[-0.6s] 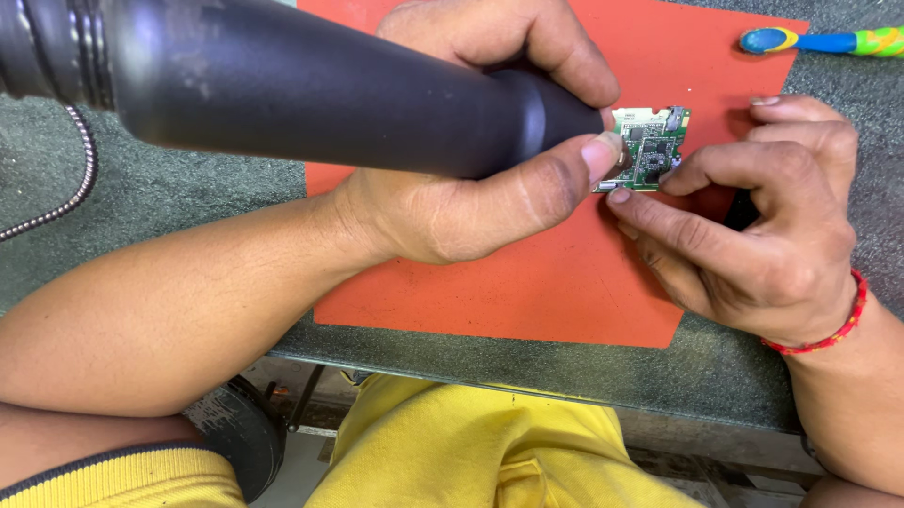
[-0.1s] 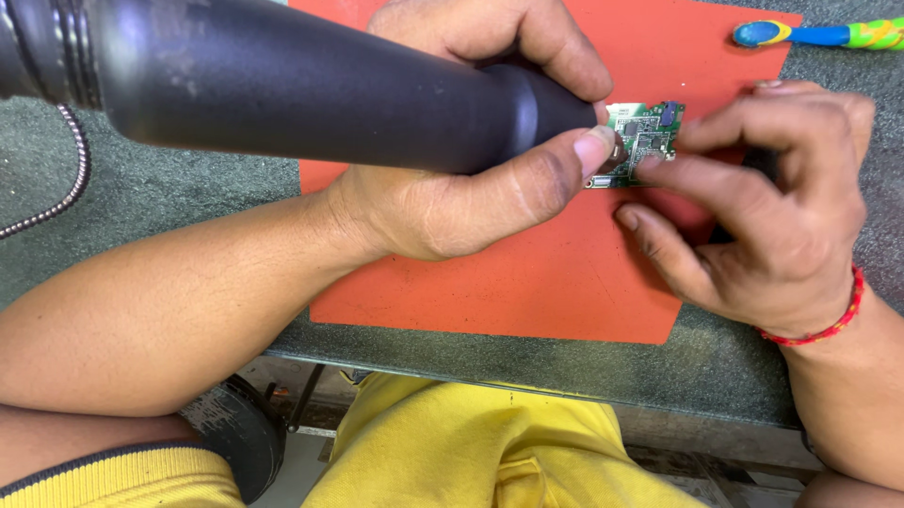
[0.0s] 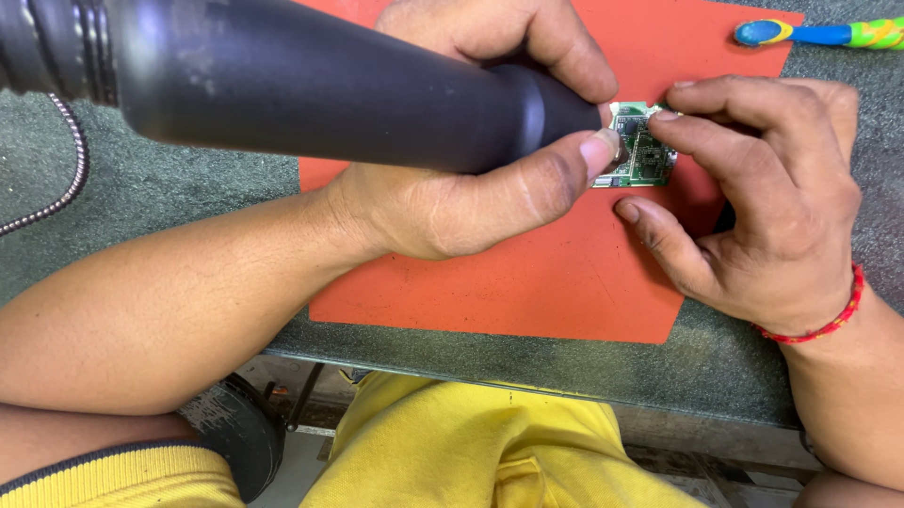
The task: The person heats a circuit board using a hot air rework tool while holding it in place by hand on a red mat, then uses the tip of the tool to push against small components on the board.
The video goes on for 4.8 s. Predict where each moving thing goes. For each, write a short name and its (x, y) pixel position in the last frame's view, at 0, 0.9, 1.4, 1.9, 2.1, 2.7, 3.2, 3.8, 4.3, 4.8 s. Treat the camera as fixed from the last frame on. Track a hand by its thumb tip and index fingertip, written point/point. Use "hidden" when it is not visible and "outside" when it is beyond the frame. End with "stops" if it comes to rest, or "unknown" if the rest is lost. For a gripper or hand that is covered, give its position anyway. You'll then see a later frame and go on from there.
black hot air rework tool: (353, 93) (306, 106) (329, 109) (327, 107) (361, 106) (476, 88) (530, 130) (372, 90) (351, 98) (378, 79)
small green circuit board: (636, 144) (639, 145) (681, 152) (683, 149) (683, 152) (683, 152) (683, 152) (683, 152) (636, 178) (637, 174)
left hand: (561, 151)/(570, 105) (551, 149)/(560, 105) (565, 166)/(572, 125) (567, 168)/(559, 130) (563, 157)/(562, 121) (496, 71)/(515, 47) (498, 72)/(518, 60) (521, 119)/(549, 92) (550, 157)/(554, 163) (552, 126)/(558, 156)
right hand: (626, 201)/(666, 124) (651, 185)/(678, 116) (667, 191)/(681, 136) (668, 194)/(684, 133) (680, 244)/(701, 216) (662, 373)/(669, 357) (631, 393)/(637, 361) (601, 234)/(670, 164) (598, 223)/(622, 140) (604, 217)/(622, 134)

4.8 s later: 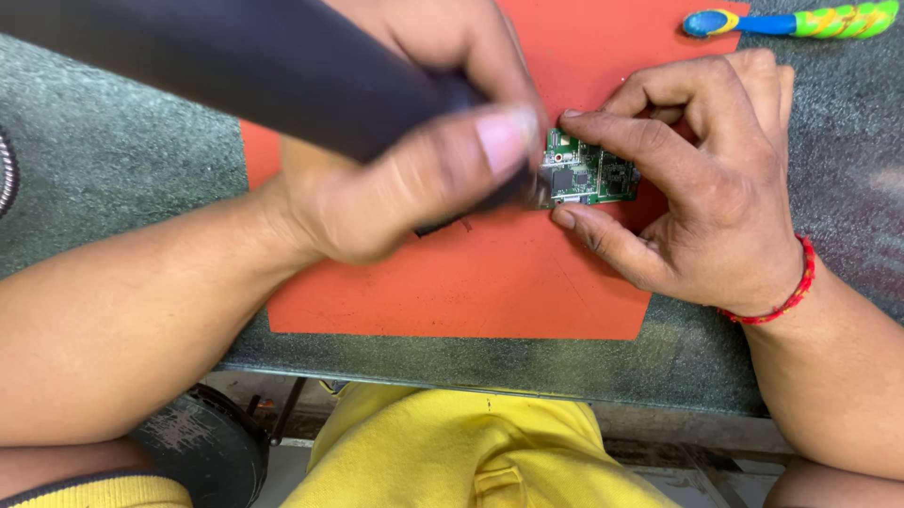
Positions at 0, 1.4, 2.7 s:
black hot air rework tool: (290, 71) (270, 86) (274, 80)
left hand: (481, 118)/(500, 151) (473, 134)/(499, 151) (511, 156)/(504, 159)
right hand: (562, 212)/(574, 127) (565, 212)/(579, 130) (576, 204)/(594, 129)

